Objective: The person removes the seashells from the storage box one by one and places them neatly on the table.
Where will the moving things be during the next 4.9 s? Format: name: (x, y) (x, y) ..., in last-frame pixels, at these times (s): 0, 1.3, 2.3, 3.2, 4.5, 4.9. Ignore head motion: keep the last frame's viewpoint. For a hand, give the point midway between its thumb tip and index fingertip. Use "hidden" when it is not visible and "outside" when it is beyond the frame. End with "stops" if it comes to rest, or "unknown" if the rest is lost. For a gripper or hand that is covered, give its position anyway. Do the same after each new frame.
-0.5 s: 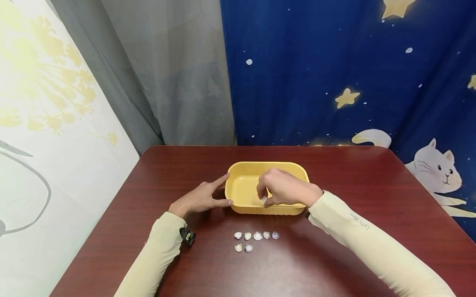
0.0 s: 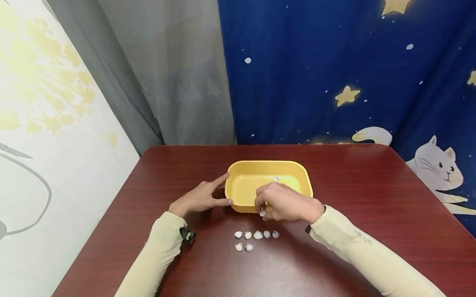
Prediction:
small white seashell: (263, 213) (260, 246) stops
right hand: (259, 218) (258, 251) (258, 241) (269, 175) (271, 175) (271, 179)

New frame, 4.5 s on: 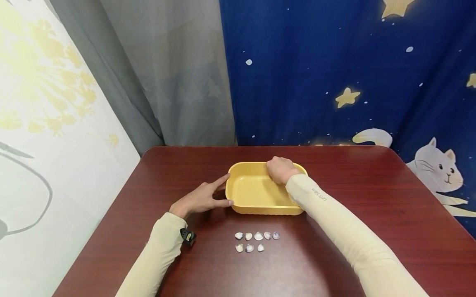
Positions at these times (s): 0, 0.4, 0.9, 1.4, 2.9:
right hand: (272, 176) (272, 180) (265, 179) (265, 184) (269, 246)

